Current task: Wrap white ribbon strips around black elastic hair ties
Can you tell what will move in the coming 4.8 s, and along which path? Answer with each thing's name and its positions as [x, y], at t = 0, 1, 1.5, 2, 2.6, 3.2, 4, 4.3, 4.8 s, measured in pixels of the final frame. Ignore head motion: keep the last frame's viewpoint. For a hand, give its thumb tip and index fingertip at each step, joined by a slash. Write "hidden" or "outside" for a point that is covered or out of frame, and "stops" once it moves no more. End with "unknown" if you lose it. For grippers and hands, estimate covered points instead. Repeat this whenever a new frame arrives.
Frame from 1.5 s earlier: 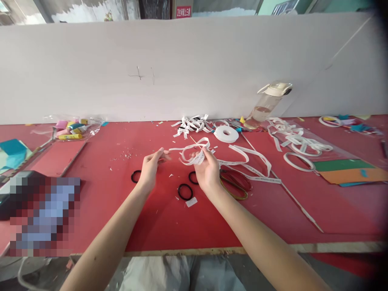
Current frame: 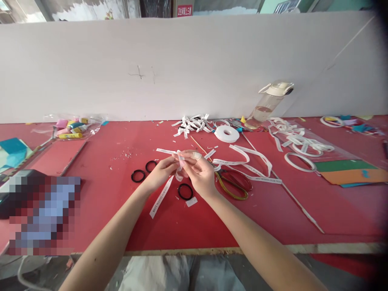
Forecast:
white printed ribbon strip: [175, 165] [172, 171] [167, 171] [174, 175] [163, 164] [160, 160] [167, 164] [171, 167] [181, 180]
left hand: [182, 163]/[184, 166] [187, 177]/[193, 180] [185, 175]/[188, 179] [189, 178]/[190, 191] [173, 153]/[187, 159] [165, 148]/[177, 146] [173, 154]/[172, 153] [170, 167]/[174, 167] [193, 193]/[192, 194]
right hand: [183, 162]/[181, 157] [186, 162]/[178, 157] [176, 174]/[168, 169] [180, 162]/[174, 163] [177, 162]/[175, 165] [176, 161]/[176, 165] [172, 174]/[174, 179] [176, 170]/[173, 176] [185, 157]/[178, 149]

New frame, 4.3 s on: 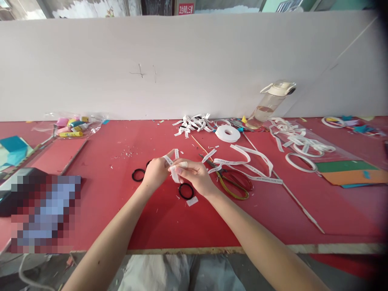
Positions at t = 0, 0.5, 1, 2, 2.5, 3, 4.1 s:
white printed ribbon strip: [172, 167] [182, 180] [166, 171] [164, 162] [162, 165] [162, 163] [160, 161]
left hand: [171, 166]/[175, 166] [194, 193]/[193, 193] [178, 168]/[185, 183] [166, 146]/[176, 144] [163, 145]/[173, 142] [164, 145]/[173, 141] [161, 143]/[170, 137]
right hand: [177, 169]/[174, 175] [186, 157]/[179, 149] [177, 170]/[170, 164] [172, 168]/[172, 169] [161, 185]/[154, 172] [163, 184]/[155, 169] [166, 185]/[157, 166]

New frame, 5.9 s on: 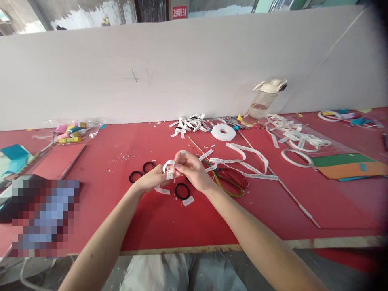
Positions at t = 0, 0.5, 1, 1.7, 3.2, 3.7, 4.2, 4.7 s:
white printed ribbon strip: [169, 169] [170, 160] [162, 167] [166, 168] [169, 168] [169, 169] [170, 169] [164, 165]
black elastic hair tie: [182, 191] [182, 191] [182, 191] [179, 188] [185, 159] [177, 157] [171, 164] [174, 168]
left hand: [179, 177]/[166, 178] [164, 152]/[179, 156] [166, 152]/[175, 156] [169, 156]/[178, 163] [179, 165]/[178, 178] [181, 170]/[180, 182] [180, 167]/[188, 178] [172, 159]/[184, 166]
right hand: [175, 164]/[176, 162] [199, 145]/[200, 143] [174, 182]/[169, 170] [181, 184]/[178, 186] [180, 158]/[179, 155] [189, 147]/[188, 148] [192, 147]/[194, 144] [188, 157]/[187, 164]

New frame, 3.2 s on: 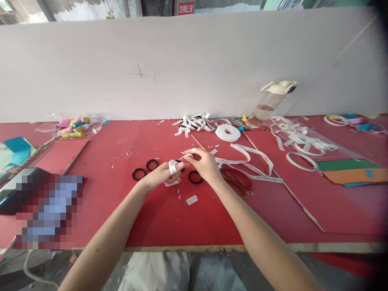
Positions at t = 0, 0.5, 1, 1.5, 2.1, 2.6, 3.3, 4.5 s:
white printed ribbon strip: [173, 167] [175, 167] [175, 167] [169, 163] [178, 171] [176, 168] [161, 165] [170, 164]
black elastic hair tie: [190, 158] [185, 156] [178, 162] [181, 166] [176, 162] [170, 165] [147, 157] [160, 163]
left hand: [185, 164]/[183, 177] [187, 168]/[185, 181] [186, 166]/[193, 177] [178, 157]/[190, 165] [190, 176]/[193, 185] [184, 165]/[190, 173] [151, 141]/[170, 138] [169, 148]/[185, 159]
right hand: [185, 157]/[184, 154] [195, 146]/[194, 147] [199, 146]/[200, 143] [193, 156]/[192, 163] [195, 146]/[190, 152] [202, 141]/[200, 149] [165, 181]/[167, 183] [175, 167]/[175, 169]

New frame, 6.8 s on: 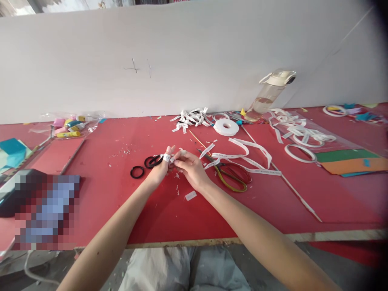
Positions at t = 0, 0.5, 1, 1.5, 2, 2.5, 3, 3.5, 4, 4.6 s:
white printed ribbon strip: [168, 158] [165, 156] [164, 156] [173, 172] [170, 167] [165, 160] [164, 160] [160, 158] [155, 155] [166, 162]
black elastic hair tie: hidden [155, 158] [160, 154] [185, 162] [180, 160] [176, 158] [175, 154] [170, 155] [159, 153] [169, 157]
right hand: [173, 160]/[176, 158] [173, 161]/[171, 162] [167, 173]/[166, 164] [177, 159]/[177, 162] [179, 158]/[181, 167] [183, 154]/[184, 148] [167, 164]/[166, 163] [167, 165]/[166, 170] [164, 171]/[169, 177] [166, 185]/[166, 184]

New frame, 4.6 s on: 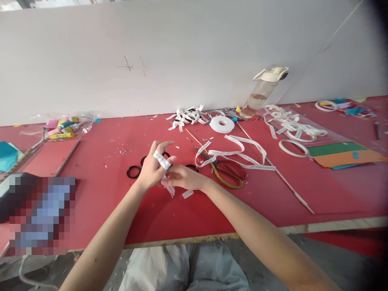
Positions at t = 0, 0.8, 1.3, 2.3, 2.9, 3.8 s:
white printed ribbon strip: [162, 161] [161, 166] [169, 167] [162, 161] [165, 162] [158, 170]
black elastic hair tie: [165, 156] [174, 161] [180, 164] [170, 157] [172, 158] [171, 169]
right hand: [162, 184]/[163, 183] [163, 181]/[166, 182] [165, 172]/[169, 177] [165, 166]/[163, 170] [168, 166]/[171, 171] [163, 174]/[163, 178]

